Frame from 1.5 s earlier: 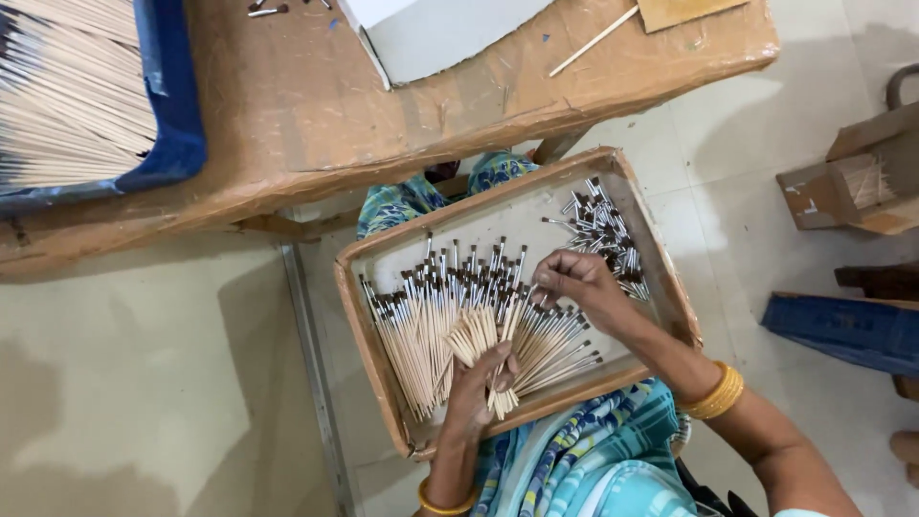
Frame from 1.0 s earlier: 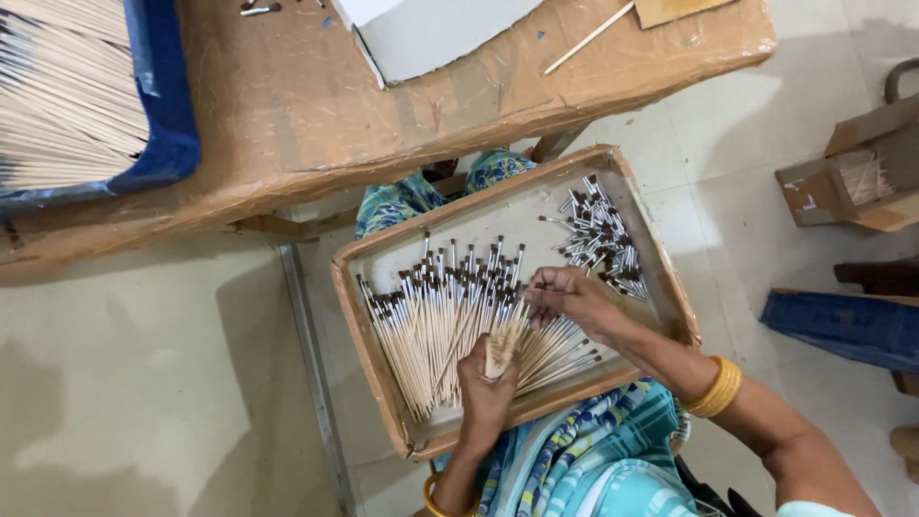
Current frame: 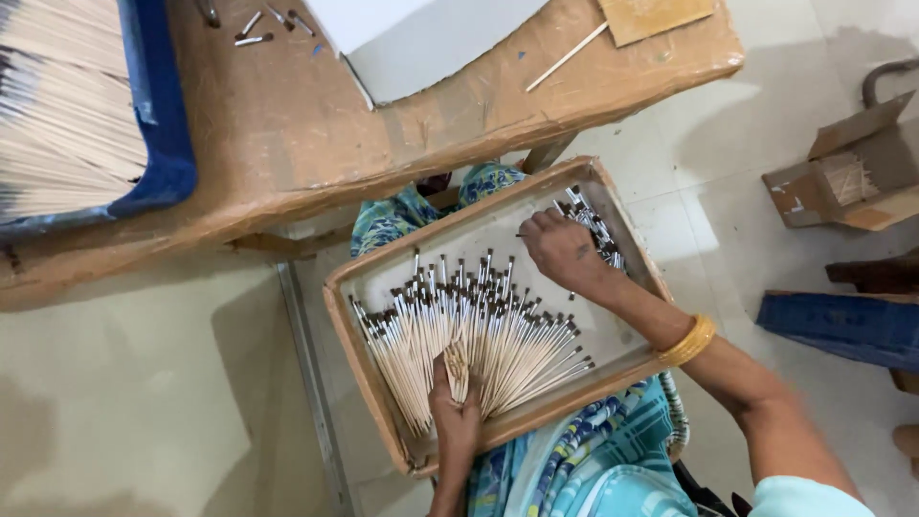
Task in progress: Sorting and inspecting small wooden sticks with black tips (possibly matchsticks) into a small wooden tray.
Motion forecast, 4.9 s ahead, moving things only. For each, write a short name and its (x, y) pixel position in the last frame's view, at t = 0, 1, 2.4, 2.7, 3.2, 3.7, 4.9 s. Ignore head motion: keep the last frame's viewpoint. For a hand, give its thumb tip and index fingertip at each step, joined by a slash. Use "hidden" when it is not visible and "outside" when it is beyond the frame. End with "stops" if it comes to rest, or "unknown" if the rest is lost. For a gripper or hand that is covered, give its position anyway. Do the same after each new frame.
bundle of wooden sticks: (458, 373) (488, 377) (478, 368) (460, 362) (476, 360) (496, 369) (497, 366)
left hand: (478, 371)/(462, 350) (495, 375)/(489, 359) (488, 382)/(489, 359) (480, 366)/(484, 363) (504, 358)/(510, 346) (496, 384)/(483, 354) (488, 377)/(488, 348)
right hand: (536, 244)/(532, 237) (540, 268)/(535, 265) (536, 258)/(526, 238) (524, 225)/(527, 217) (529, 298)/(530, 305) (555, 262)/(557, 246) (525, 292)/(524, 297)

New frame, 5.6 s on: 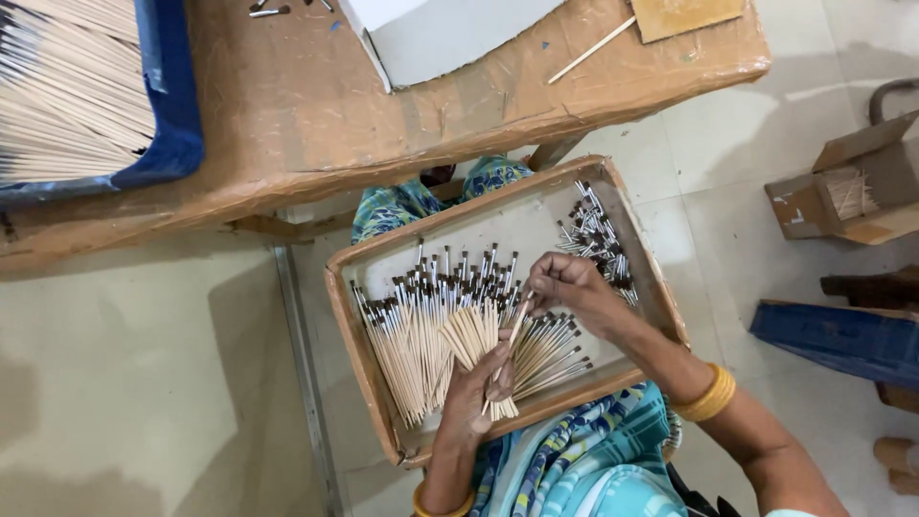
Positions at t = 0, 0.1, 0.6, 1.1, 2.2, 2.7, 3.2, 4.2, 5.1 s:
bundle of wooden sticks: (478, 352) (479, 351) (478, 356) (540, 366) (479, 351) (503, 368) (468, 359) (474, 365) (479, 353)
left hand: (503, 350)/(511, 333) (504, 350)/(512, 334) (507, 356)/(508, 342) (519, 379)/(533, 344) (505, 348)/(513, 334) (497, 374)/(499, 349) (490, 358)/(496, 358) (511, 365)/(514, 357) (504, 350)/(512, 332)
right hand: (536, 278)/(533, 282) (539, 284)/(535, 291) (538, 291)/(538, 300) (558, 223)/(560, 222) (543, 283)/(539, 287) (524, 298)/(527, 293) (517, 261)/(518, 257) (536, 312)/(537, 315) (535, 273)/(530, 271)

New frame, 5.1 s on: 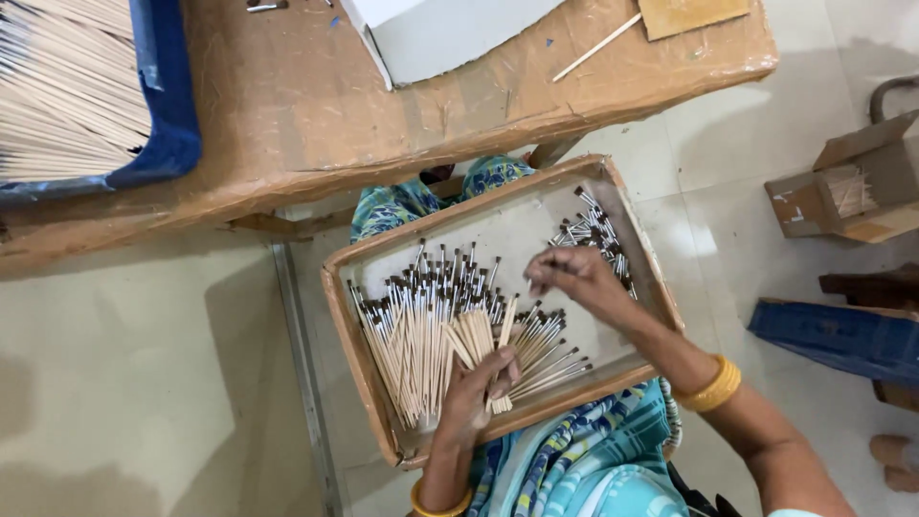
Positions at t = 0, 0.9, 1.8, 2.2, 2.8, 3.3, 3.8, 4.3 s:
bundle of wooden sticks: (480, 352) (483, 370) (483, 348) (491, 363) (480, 350) (515, 364) (461, 355) (477, 349)
left hand: (505, 349)/(512, 331) (479, 382)/(474, 345) (518, 343)/(523, 333) (497, 372)/(490, 345) (506, 348)/(514, 338) (508, 369)/(509, 346) (483, 356)/(489, 348) (506, 351)/(508, 336)
right hand: (536, 271)/(531, 268) (557, 259)/(564, 254) (547, 284)/(545, 289) (547, 261)/(554, 252) (547, 279)/(544, 282) (531, 299)/(533, 306) (530, 242)/(533, 234) (535, 292)/(535, 297)

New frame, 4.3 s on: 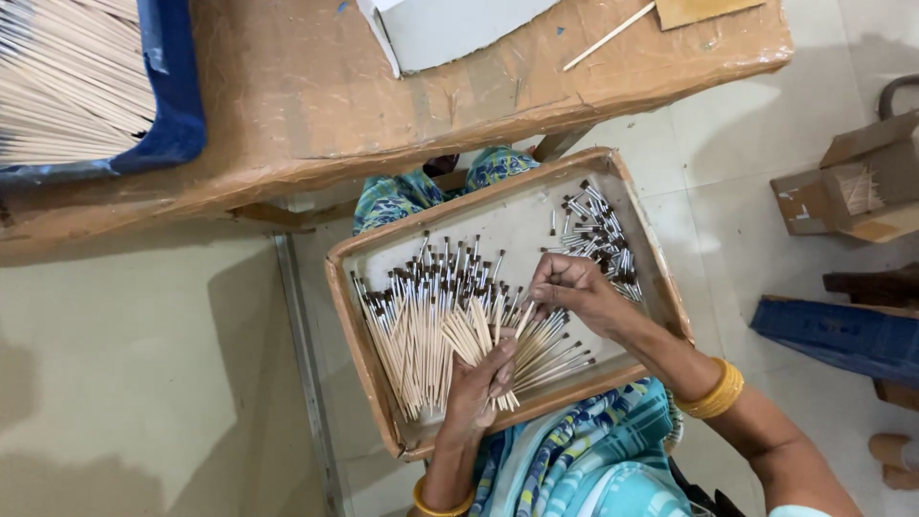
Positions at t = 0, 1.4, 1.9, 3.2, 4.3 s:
bundle of wooden sticks: (478, 346) (477, 352) (534, 342) (483, 352) (473, 352)
right hand: (537, 288)/(537, 293) (530, 289)/(533, 294) (576, 247)/(568, 238) (544, 290)/(536, 293) (545, 251)/(547, 245)

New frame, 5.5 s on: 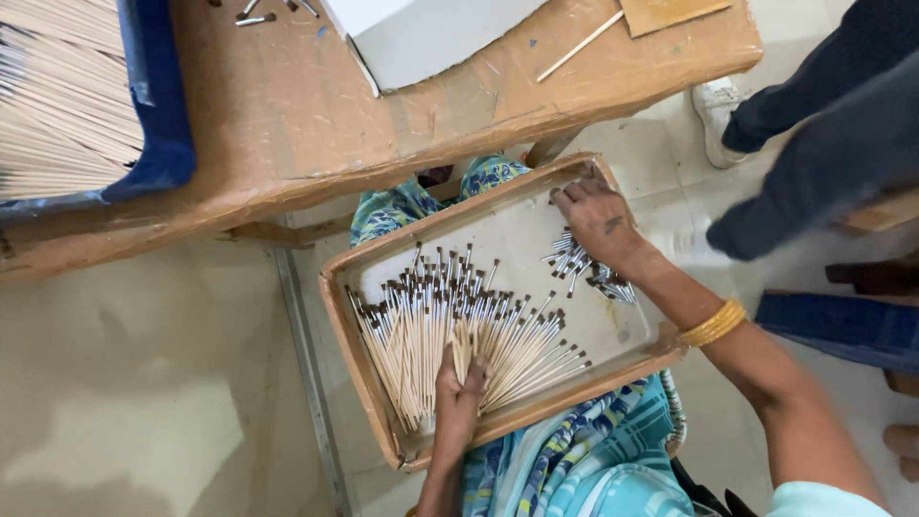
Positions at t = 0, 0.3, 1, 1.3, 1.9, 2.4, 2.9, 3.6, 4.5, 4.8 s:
bundle of wooden sticks: (464, 353) (479, 350) (483, 358) (514, 361) (470, 356) (483, 352) (486, 356) (499, 359) (478, 356) (483, 355)
metal brush tip with dark bristles: hidden (526, 289) (537, 309) (526, 311) hidden hidden hidden hidden hidden hidden
metal brush tip with dark bristles: hidden hidden hidden hidden (550, 218) (537, 296) (541, 304) (528, 306) hidden hidden
left hand: (483, 360)/(483, 349) (501, 349)/(506, 332) (509, 354)/(514, 343) (503, 367)/(503, 339) (490, 354)/(492, 342) (509, 350)/(515, 338) (512, 353)/(517, 341) (512, 360)/(511, 344) (504, 355)/(516, 343) (512, 360)/(515, 346)
right hand: (572, 215)/(559, 202) (536, 267)/(533, 269) (537, 299)/(538, 304) (526, 298)/(527, 304) (553, 229)/(553, 220) (542, 283)/(541, 291) (543, 295)/(542, 299) (528, 302)/(527, 305) (533, 281)/(530, 290) (534, 305)/(536, 309)

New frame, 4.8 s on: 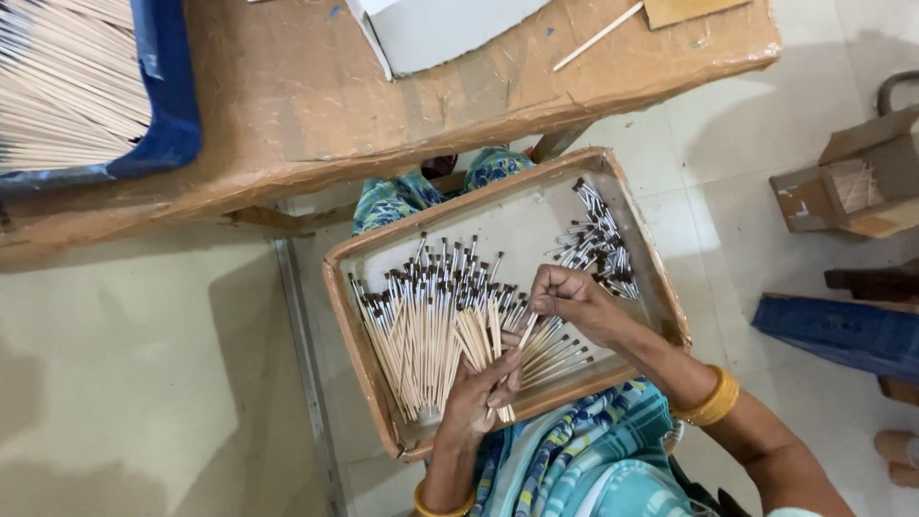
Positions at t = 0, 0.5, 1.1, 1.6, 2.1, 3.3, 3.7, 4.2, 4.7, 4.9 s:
metal brush tip with dark bristles: hidden hidden hidden hidden hidden (549, 254) (546, 292) (553, 299) (555, 306) (543, 305)
left hand: (513, 356)/(516, 342) (517, 356)/(520, 343) (484, 361)/(485, 347) (490, 356)/(493, 344) (506, 350)/(513, 332) (505, 341)/(510, 338) (517, 341)/(519, 328) (514, 350)/(519, 338) (514, 351)/(524, 340) (516, 354)/(508, 333)
right hand: (537, 302)/(539, 306) (543, 296)/(543, 300) (580, 248)/(572, 236) (576, 244)/(568, 234) (549, 277)/(544, 283) (552, 252)/(552, 253) (550, 281)/(546, 287) (555, 286)/(554, 293) (556, 295)/(555, 299) (546, 297)/(547, 303)

